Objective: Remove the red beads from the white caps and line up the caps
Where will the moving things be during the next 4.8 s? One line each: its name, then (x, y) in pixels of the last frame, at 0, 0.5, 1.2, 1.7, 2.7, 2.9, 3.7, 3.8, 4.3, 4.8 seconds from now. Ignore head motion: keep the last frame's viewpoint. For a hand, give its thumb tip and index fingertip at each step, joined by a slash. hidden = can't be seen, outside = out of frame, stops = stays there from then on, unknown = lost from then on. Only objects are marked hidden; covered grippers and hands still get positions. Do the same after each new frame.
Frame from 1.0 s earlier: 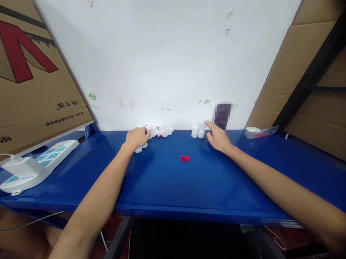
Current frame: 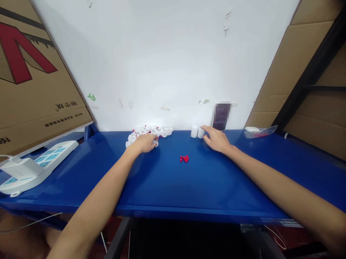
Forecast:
white plastic nozzle cap: (155, 142) (182, 146) (182, 147) (183, 146) (182, 146) (182, 146) (172, 143) (172, 143) (173, 147) (172, 147)
small red bead: hidden (186, 141) (190, 145) (187, 146) hidden hidden (192, 151) (190, 152) hidden hidden
left hand: (155, 144)/(157, 142) (178, 145)/(184, 146) (179, 146)/(185, 148) (183, 152)/(182, 150) (183, 148)/(191, 148) (184, 148)/(193, 146) (171, 145)/(177, 144) (171, 145)/(176, 144) (175, 148)/(178, 148) (176, 148)/(177, 150)
right hand: (206, 135)/(201, 127) (195, 142)/(193, 140) (185, 147)/(191, 150) (183, 149)/(184, 154) (184, 146)/(196, 152) (184, 145)/(197, 152) (192, 152)/(192, 153) (191, 152)/(192, 153) (190, 152)/(194, 154) (192, 155)/(192, 155)

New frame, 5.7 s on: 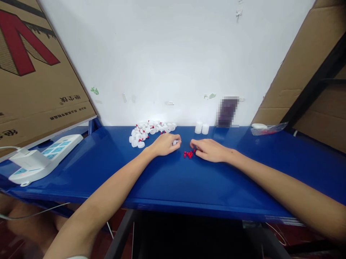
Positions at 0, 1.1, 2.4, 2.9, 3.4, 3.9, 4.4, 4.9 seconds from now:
small red bead: (194, 151) (190, 150) hidden hidden hidden (197, 157) (203, 166) (209, 177)
left hand: (180, 143)/(179, 145) (179, 144)/(179, 145) (179, 145)/(179, 146) (180, 147)/(181, 146) (183, 142)/(183, 140) stops
right hand: (197, 151)/(195, 151) (192, 150)/(192, 152) (193, 150)/(189, 153) (192, 145)/(186, 145) (194, 143)/(184, 139) (195, 143)/(184, 139) (195, 144)/(183, 140) (192, 142)/(185, 141)

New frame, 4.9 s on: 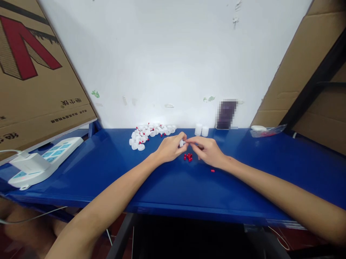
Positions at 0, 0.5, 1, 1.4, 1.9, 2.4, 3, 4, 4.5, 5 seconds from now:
white plastic nozzle cap: (182, 143) (183, 144) (182, 140) (176, 131) (200, 111) (209, 119) (206, 126) stops
left hand: (187, 145)/(185, 143) (188, 145)/(186, 143) (188, 140)/(187, 141) (181, 131)/(181, 133) (170, 133)/(171, 128) (171, 141)/(172, 137) (172, 142)/(174, 137) (174, 141)/(175, 131) (177, 142)/(179, 135) (177, 144)/(180, 138)
right hand: (193, 145)/(185, 144) (192, 144)/(185, 143) (189, 143)/(188, 144) (180, 132)/(183, 138) (202, 106)/(203, 111) (209, 115)/(210, 120) (211, 118)/(213, 120) (187, 138)/(189, 140) (187, 141)/(191, 145) (187, 145)/(191, 148)

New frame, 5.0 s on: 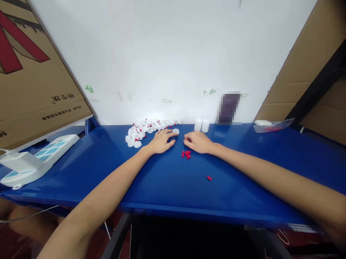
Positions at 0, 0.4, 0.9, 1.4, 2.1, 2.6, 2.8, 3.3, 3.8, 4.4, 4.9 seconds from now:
small red bead: (209, 178) (209, 178) (209, 178) (195, 158) (178, 136) (183, 153) (183, 151) hidden hidden hidden hidden
white plastic nozzle cap: (176, 132) (181, 137) (178, 140) (175, 142) hidden hidden hidden (172, 141) (175, 139) stops
small red bead: hidden hidden hidden hidden hidden hidden hidden (176, 142) (180, 140) (181, 139) (182, 137)
left hand: (175, 140)/(178, 134) (177, 140)/(181, 138) (186, 143)/(179, 151) (210, 181)/(211, 178) (179, 140)/(186, 137) (179, 154)/(188, 154) (178, 152)/(187, 151) (175, 145)/(175, 141) (178, 142)/(180, 139) (180, 140)/(183, 138) (182, 140)/(183, 138)
right hand: (186, 141)/(190, 145) (187, 137)/(188, 137) (186, 139)/(185, 140) (182, 141)/(178, 138) (181, 139)/(180, 139) (183, 142)/(179, 143) (184, 144)/(181, 145) (184, 141)/(179, 142) (182, 143)/(183, 143) (181, 138)/(183, 141) (182, 138)/(183, 139)

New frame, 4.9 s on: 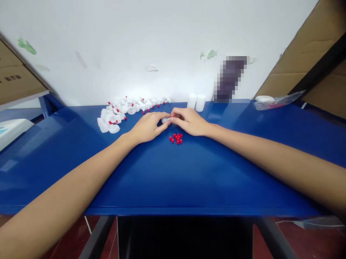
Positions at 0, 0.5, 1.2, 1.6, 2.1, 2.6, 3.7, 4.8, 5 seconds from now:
white plastic nozzle cap: (165, 121) hidden hidden (165, 120) (167, 119) (162, 118) (161, 119) (166, 117) (174, 114)
small red bead: (171, 119) hidden hidden (169, 119) (174, 113) hidden (177, 134) hidden hidden
left hand: (171, 123)/(172, 121) (188, 133)/(192, 114) (178, 122)/(180, 125) (163, 117)/(165, 108) (168, 122)/(173, 119) (163, 121)/(167, 119) (166, 119)/(161, 126) (171, 126)/(170, 111) (159, 118)/(159, 112)
right hand: (171, 120)/(172, 122) (173, 117)/(173, 121) (172, 119)/(174, 123) (171, 119)/(172, 122) (173, 118)/(177, 122) (175, 123)/(180, 128) (174, 127)/(182, 133) (173, 118)/(164, 114) (177, 115)/(170, 109)

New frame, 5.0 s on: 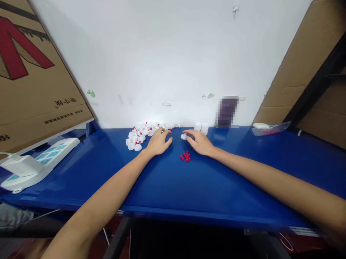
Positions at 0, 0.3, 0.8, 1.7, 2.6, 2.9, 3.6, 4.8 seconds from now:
white plastic nozzle cap: (184, 137) (188, 134) stops
white plastic nozzle cap: hidden hidden hidden (168, 138) (178, 135) (178, 135) hidden hidden
left hand: (172, 139)/(172, 134) (169, 140)/(169, 137) (169, 141)/(171, 141) (171, 142)/(173, 137) (180, 134)/(182, 136) (182, 136)/(184, 136) (184, 143)/(183, 142) (180, 140)/(183, 141)
right hand: (187, 137)/(181, 132) (190, 136)/(185, 131) (186, 142)/(183, 140) (185, 142)/(182, 142) (183, 142)/(186, 138) (184, 138)/(185, 140) (183, 139)/(186, 143) (182, 146)/(190, 149)

